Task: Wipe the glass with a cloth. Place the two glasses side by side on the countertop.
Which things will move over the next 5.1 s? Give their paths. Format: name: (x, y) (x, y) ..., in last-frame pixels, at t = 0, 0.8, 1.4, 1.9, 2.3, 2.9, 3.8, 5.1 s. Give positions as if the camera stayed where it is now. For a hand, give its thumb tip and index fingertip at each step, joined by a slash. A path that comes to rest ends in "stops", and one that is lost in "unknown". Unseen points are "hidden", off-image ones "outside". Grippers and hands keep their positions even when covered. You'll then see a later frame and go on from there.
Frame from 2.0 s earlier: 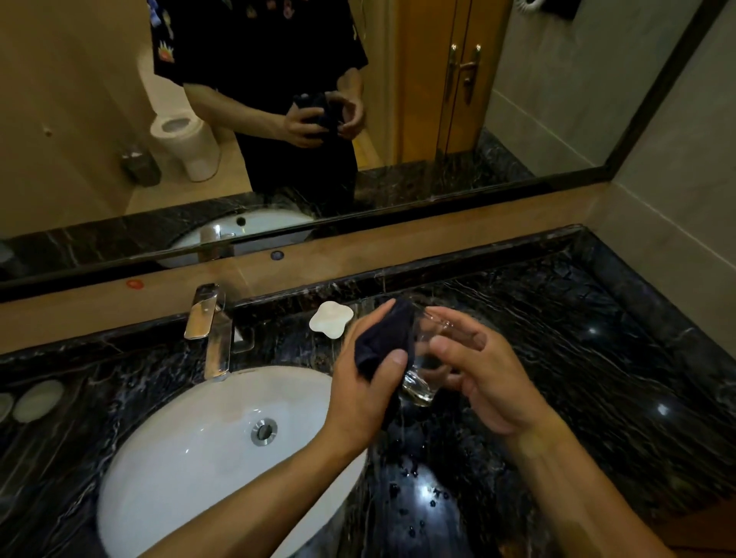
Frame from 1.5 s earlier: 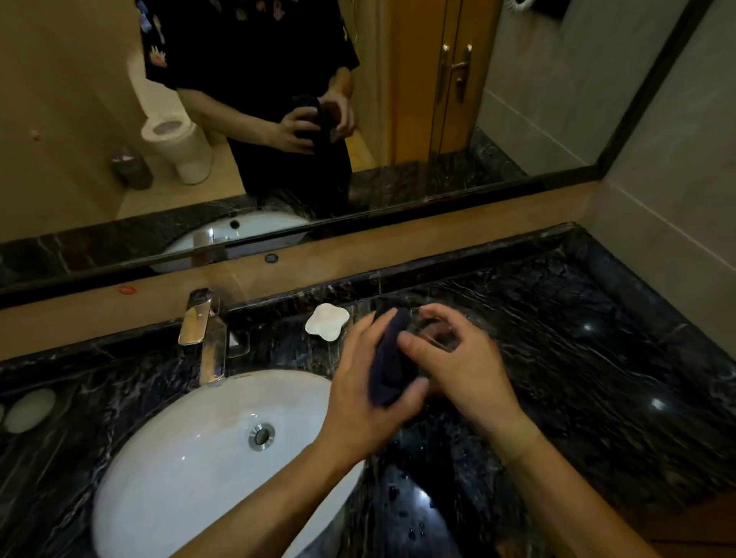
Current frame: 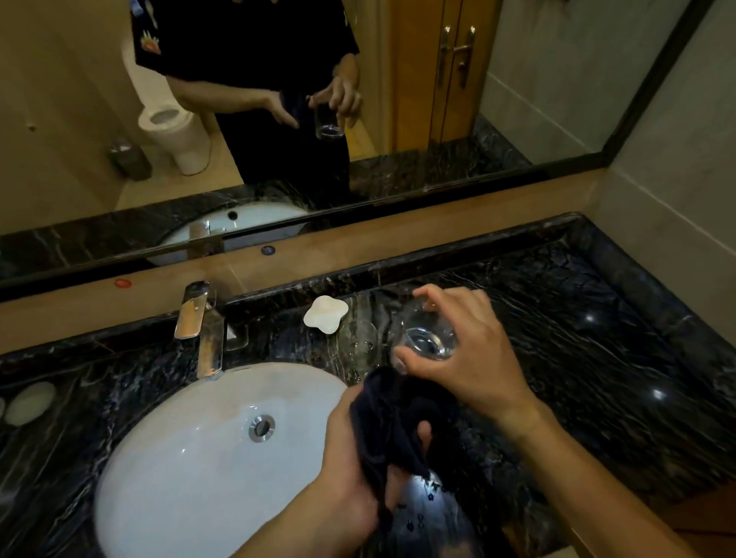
dark blue cloth: (393, 423) (385, 372) (384, 449) (286, 402) (282, 339) (282, 329) (277, 340) (277, 340)
clear drinking glass: (423, 331) (429, 346) (438, 359) (433, 377) (424, 368) (424, 370) (428, 381) outside
clear drinking glass: (360, 342) (360, 342) (360, 342) (360, 342) (360, 342) (360, 342) (348, 355) outside
left hand: (378, 369)/(411, 374) (385, 332)/(416, 331) (389, 404)/(418, 411) (292, 389)/(294, 383) (295, 339)/(271, 317) (291, 331)/(281, 313) (371, 371)/(342, 340) outside
right hand: (398, 349)/(413, 295) (393, 361)/(420, 281) (408, 375)/(425, 311) (409, 389)/(429, 345) (398, 391)/(422, 345) (401, 394)/(424, 338) (407, 405)/(432, 365) outside

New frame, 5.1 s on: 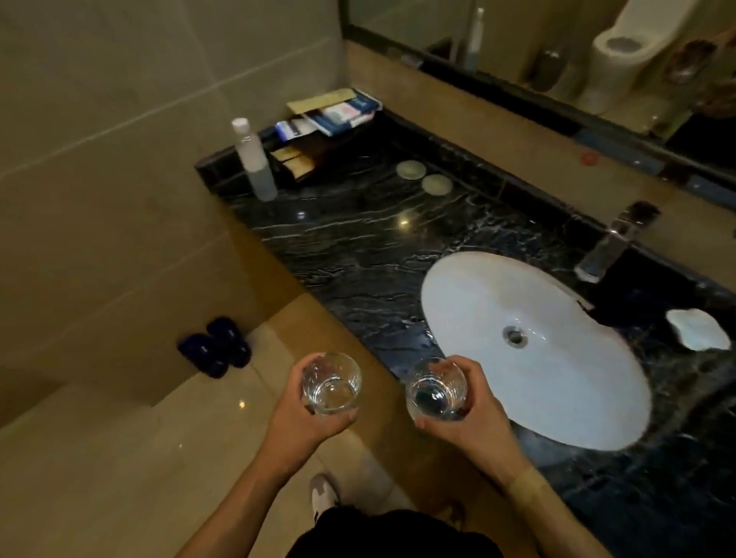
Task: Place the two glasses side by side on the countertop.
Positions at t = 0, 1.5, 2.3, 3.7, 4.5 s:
clear drinking glass: (437, 390) (401, 193) (426, 166) (442, 163) (441, 167)
clear drinking glass: (331, 384) (353, 177) (397, 155) (415, 156) (415, 157)
left hand: (360, 420)/(333, 359) (352, 197)/(360, 160) (395, 166)/(401, 140) (413, 164)/(418, 136) (410, 165)/(417, 142)
right hand: (417, 426)/(443, 363) (377, 207)/(413, 178) (404, 171)/(437, 159) (422, 161)/(457, 162) (422, 165)/(457, 166)

